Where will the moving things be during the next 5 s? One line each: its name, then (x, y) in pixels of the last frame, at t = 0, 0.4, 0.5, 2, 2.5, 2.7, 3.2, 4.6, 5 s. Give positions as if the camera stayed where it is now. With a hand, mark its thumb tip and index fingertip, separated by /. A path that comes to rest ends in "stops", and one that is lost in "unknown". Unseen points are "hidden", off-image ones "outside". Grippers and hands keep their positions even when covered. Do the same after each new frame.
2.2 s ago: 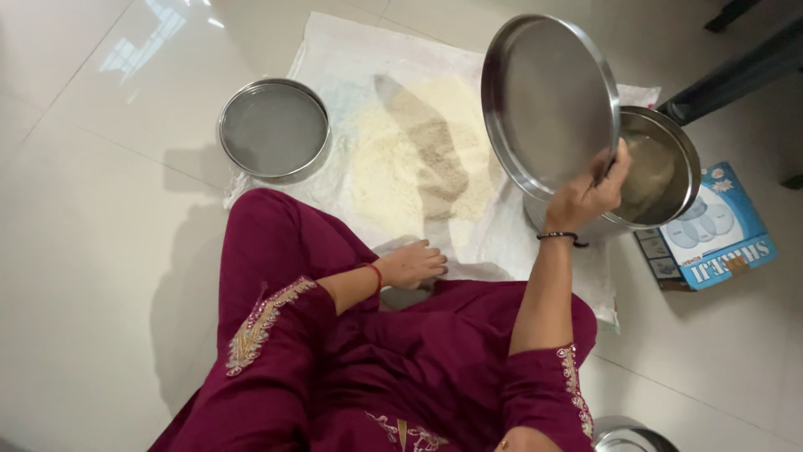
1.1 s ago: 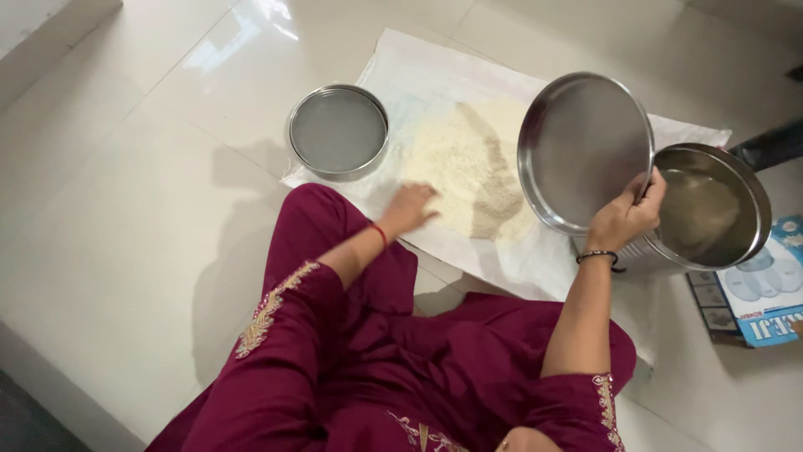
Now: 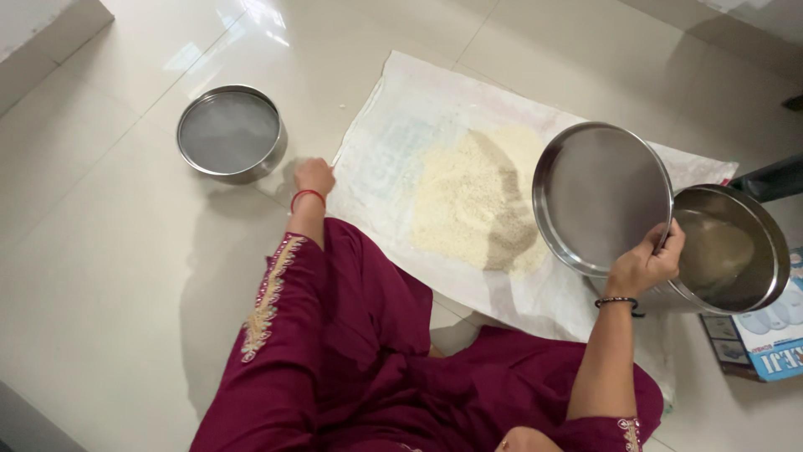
round steel plate: (602, 200) (608, 197) (610, 195) (585, 191) (589, 179) (554, 183) (457, 231) stops
white woven sack: (508, 207) (508, 208) (512, 208) (510, 203) (519, 204) (527, 207) (502, 195) stops
left hand: (333, 168)/(322, 170) (352, 172)/(343, 161) (365, 163)/(360, 151) (431, 260)/(429, 262) (439, 237)/(438, 241) (423, 279)/(427, 263) (423, 265)/(419, 246) (412, 181)/(429, 178) (411, 182)/(428, 179)
right hand: (663, 224)/(665, 216) (665, 227)/(672, 217) (668, 223)/(675, 216) (649, 225)/(663, 212) (653, 223)/(657, 208) (616, 220)/(604, 208) (515, 246)/(501, 242) (511, 223)/(518, 210) (473, 187)/(474, 173)

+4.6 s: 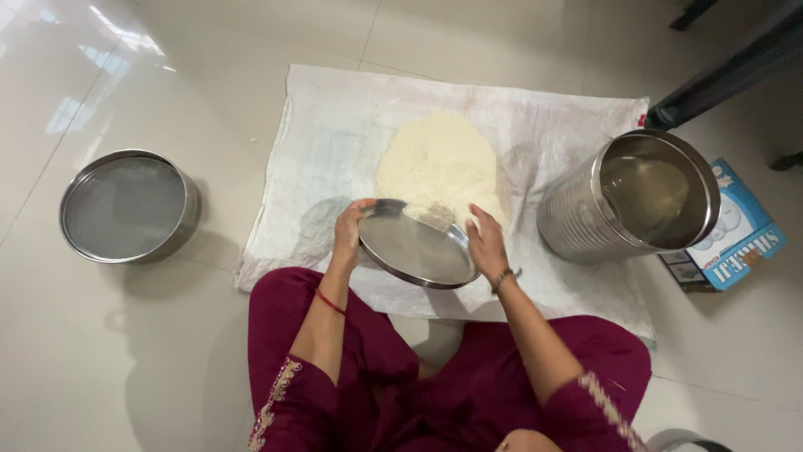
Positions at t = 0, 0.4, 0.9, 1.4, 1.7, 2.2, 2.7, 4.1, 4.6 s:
left hand: (358, 212)/(374, 203) (357, 215)/(373, 205) (358, 216)/(372, 205) (365, 226)/(364, 216) (365, 223)/(365, 209) (371, 221)/(371, 201) (364, 217)/(372, 200) (363, 228)/(368, 210) (358, 228)/(365, 210)
right hand: (468, 224)/(472, 208) (421, 195)/(418, 178) (455, 209)/(450, 191) (475, 204)/(472, 196) (493, 212)/(492, 204) (494, 198)/(485, 197) (494, 209)/(494, 197) (467, 233)/(462, 222) (431, 264)/(412, 251)

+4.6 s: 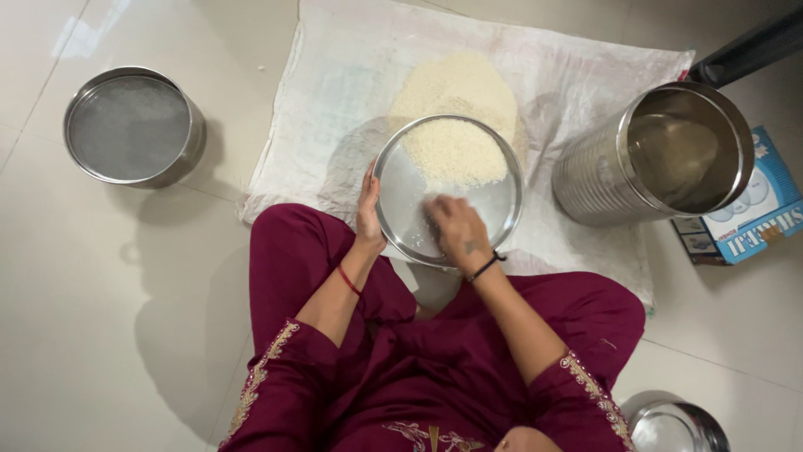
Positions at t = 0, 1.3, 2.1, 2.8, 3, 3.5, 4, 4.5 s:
round steel plate: (447, 190) (438, 204) stops
left hand: (373, 176)/(381, 157) (379, 193)/(381, 176) (383, 188)/(383, 175) stops
right hand: (447, 219)/(428, 204) (498, 195)/(501, 188) (446, 212)/(439, 208) (444, 219)/(438, 216) (462, 207)/(457, 201) (479, 200)/(473, 194) (425, 242)/(413, 222) (471, 199)/(463, 188)

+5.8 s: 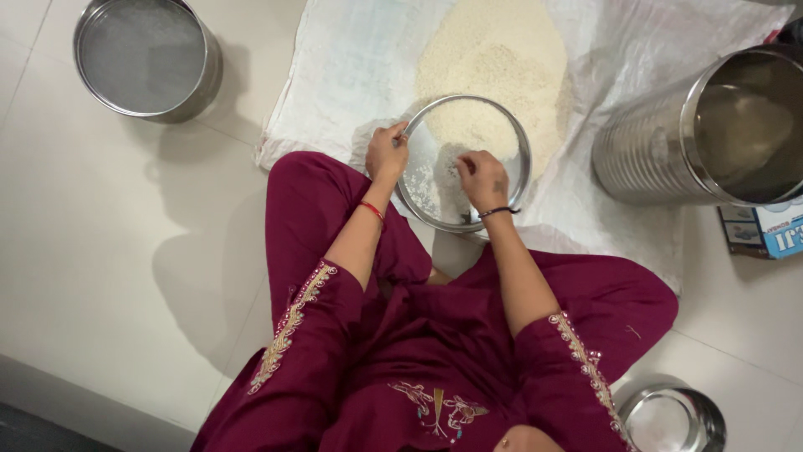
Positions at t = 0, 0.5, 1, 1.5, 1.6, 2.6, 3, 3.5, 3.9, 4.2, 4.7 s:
right hand: (458, 162)/(460, 160) (451, 163)/(453, 161) (445, 167)/(446, 163) (442, 166)/(444, 164) (441, 165)/(443, 163) (462, 141)/(467, 142) (446, 131)/(447, 137) (332, 6)/outside (471, 104)/(463, 96) (496, 137)/(497, 130) (441, 165)/(429, 150)

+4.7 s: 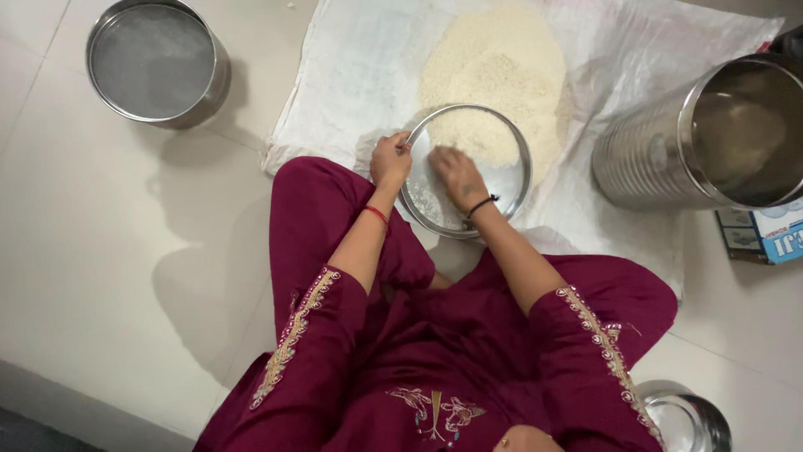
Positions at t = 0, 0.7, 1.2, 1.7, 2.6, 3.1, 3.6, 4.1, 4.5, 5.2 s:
right hand: (445, 171)/(434, 156) (483, 157)/(473, 148) (475, 167)/(467, 150) (498, 166)/(485, 156) (503, 164)/(497, 156) (521, 157)/(517, 148) (457, 207)/(440, 186) (503, 173)/(498, 155) (520, 159)/(520, 152) (472, 182)/(462, 168)

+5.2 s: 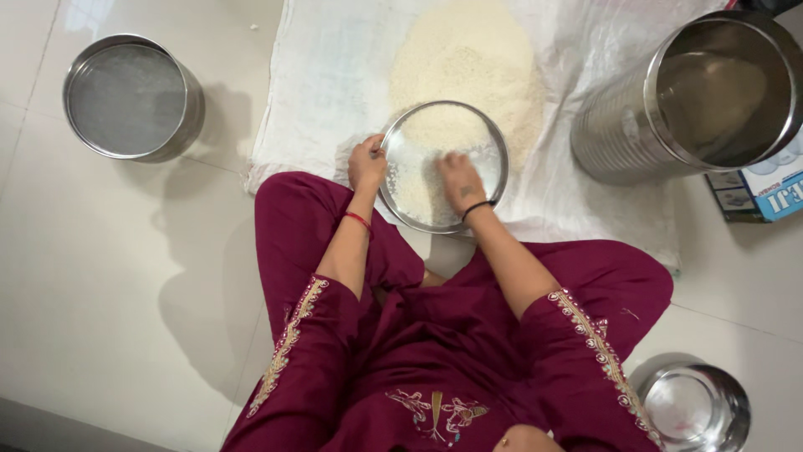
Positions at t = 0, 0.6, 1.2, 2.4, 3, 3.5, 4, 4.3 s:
right hand: (451, 176)/(440, 163) (473, 149)/(467, 141) (461, 161)/(452, 138) (467, 141)/(457, 131) (442, 163)/(434, 160) (453, 148)/(448, 142) (443, 172)/(440, 162) (450, 151)/(441, 142)

